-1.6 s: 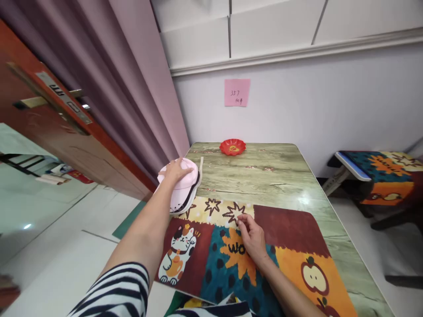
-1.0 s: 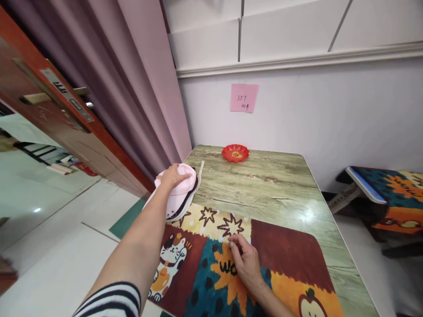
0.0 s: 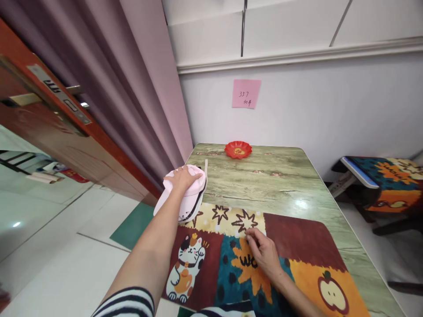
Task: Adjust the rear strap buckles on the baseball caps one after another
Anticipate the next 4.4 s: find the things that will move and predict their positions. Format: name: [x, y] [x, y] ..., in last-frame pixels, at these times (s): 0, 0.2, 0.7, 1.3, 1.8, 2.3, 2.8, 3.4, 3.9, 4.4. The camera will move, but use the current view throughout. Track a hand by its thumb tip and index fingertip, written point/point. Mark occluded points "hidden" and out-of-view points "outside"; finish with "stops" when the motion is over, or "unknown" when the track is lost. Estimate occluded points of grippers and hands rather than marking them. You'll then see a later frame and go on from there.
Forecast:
left hand: [201, 173]/[188, 168] [202, 174]/[189, 169] [194, 179]/[178, 163] [196, 183]/[179, 166] [203, 192]/[180, 172] [199, 193]/[181, 173] [235, 214]/[236, 219] [238, 217]/[236, 225] [237, 182]/[240, 192] [244, 180]/[246, 192]
right hand: [249, 235]/[246, 236] [249, 236]/[246, 235] [249, 237]/[247, 236] [250, 237]/[246, 235] [249, 237]/[246, 236] [249, 236]/[245, 235] [249, 223]/[246, 224] [249, 219]/[245, 226] [258, 184]/[244, 197] [263, 182]/[249, 198]

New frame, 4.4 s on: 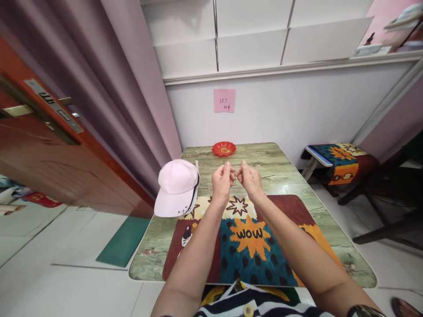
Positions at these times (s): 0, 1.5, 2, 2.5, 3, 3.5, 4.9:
pink baseball cap: [176, 188] [176, 188] [176, 188] [176, 188] [176, 188] [176, 188] [191, 166]
left hand: [230, 161]/[233, 172] [224, 161]/[237, 177] [226, 161]/[239, 180] unknown
right hand: [244, 160]/[236, 178] [252, 161]/[242, 183] [252, 162]/[243, 184] [247, 171]/[242, 189] [243, 202]/[245, 209] [242, 203]/[245, 211] [241, 202]/[243, 207]

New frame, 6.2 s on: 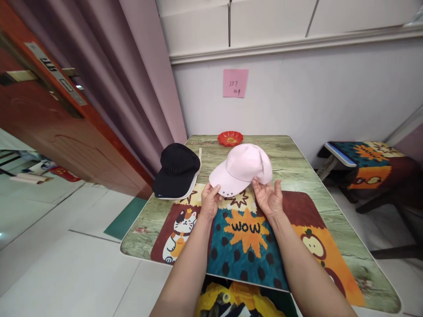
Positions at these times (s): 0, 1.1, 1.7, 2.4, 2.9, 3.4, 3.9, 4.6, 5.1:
pink baseball cap: [242, 169] [237, 173] [241, 171] [243, 165] [239, 194] [235, 181] stops
left hand: [220, 185]/[217, 182] [229, 193]/[228, 186] [236, 195]/[228, 188] [227, 190]/[225, 182] [209, 183]/[227, 184] [220, 187]/[226, 181] [222, 196]/[223, 178] [226, 194]/[227, 187] [231, 197]/[236, 192]
right hand: [277, 177]/[265, 174] [249, 188]/[249, 181] [250, 187]/[253, 182] [253, 187]/[253, 178] [260, 184]/[266, 175] [254, 184]/[248, 181] [247, 196]/[246, 177] [251, 189]/[250, 189] [242, 194]/[239, 189]

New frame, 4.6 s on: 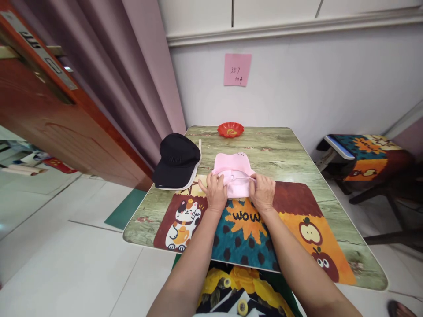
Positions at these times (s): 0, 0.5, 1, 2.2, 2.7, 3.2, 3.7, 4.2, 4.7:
pink baseball cap: [233, 174] [234, 174] [235, 172] [236, 159] stops
left hand: [226, 185]/[227, 178] [231, 187]/[236, 183] [231, 172]/[234, 170] [236, 150]/[234, 150] [234, 152]/[232, 152] [235, 154]/[238, 151] [235, 152]/[234, 149] stops
right hand: [251, 180]/[251, 180] [243, 185]/[239, 179] [248, 179]/[247, 180] [242, 146]/[241, 150] [236, 149]/[237, 157] [238, 149]/[241, 157] [247, 141]/[243, 146] [242, 143]/[245, 153] [241, 145]/[243, 155]

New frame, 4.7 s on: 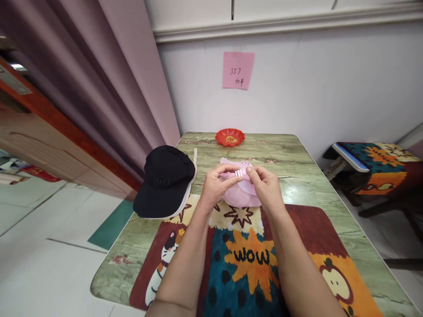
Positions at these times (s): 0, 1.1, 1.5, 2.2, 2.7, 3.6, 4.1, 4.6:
left hand: [243, 178]/[239, 171] [243, 179]/[239, 171] [243, 180]/[239, 171] [242, 180]/[240, 171] [242, 179]/[240, 172] [236, 172]/[234, 178] [232, 173]/[229, 178] [228, 172]/[227, 174]
right hand: [247, 168]/[250, 180] [244, 170]/[247, 182] [243, 172]/[245, 183] [242, 173]/[242, 179] [242, 173]/[242, 179] [235, 178]/[235, 170] [234, 180]/[235, 175] [234, 182]/[235, 176]

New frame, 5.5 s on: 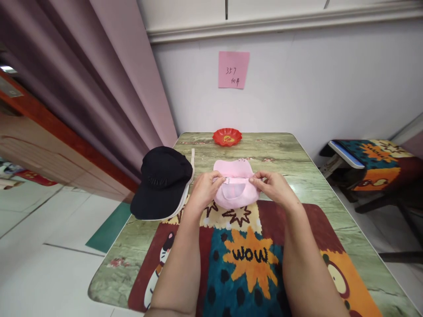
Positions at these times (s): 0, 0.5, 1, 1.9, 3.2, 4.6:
left hand: [224, 179]/[225, 186] [225, 172]/[221, 174] [233, 172]/[228, 177] [237, 182]/[237, 174] [240, 181]/[241, 174] [240, 181]/[244, 176]
right hand: [250, 180]/[254, 186] [254, 171]/[255, 171] [231, 179]/[228, 176] [239, 170]/[240, 176] [243, 175]/[246, 178] [240, 178]/[244, 181]

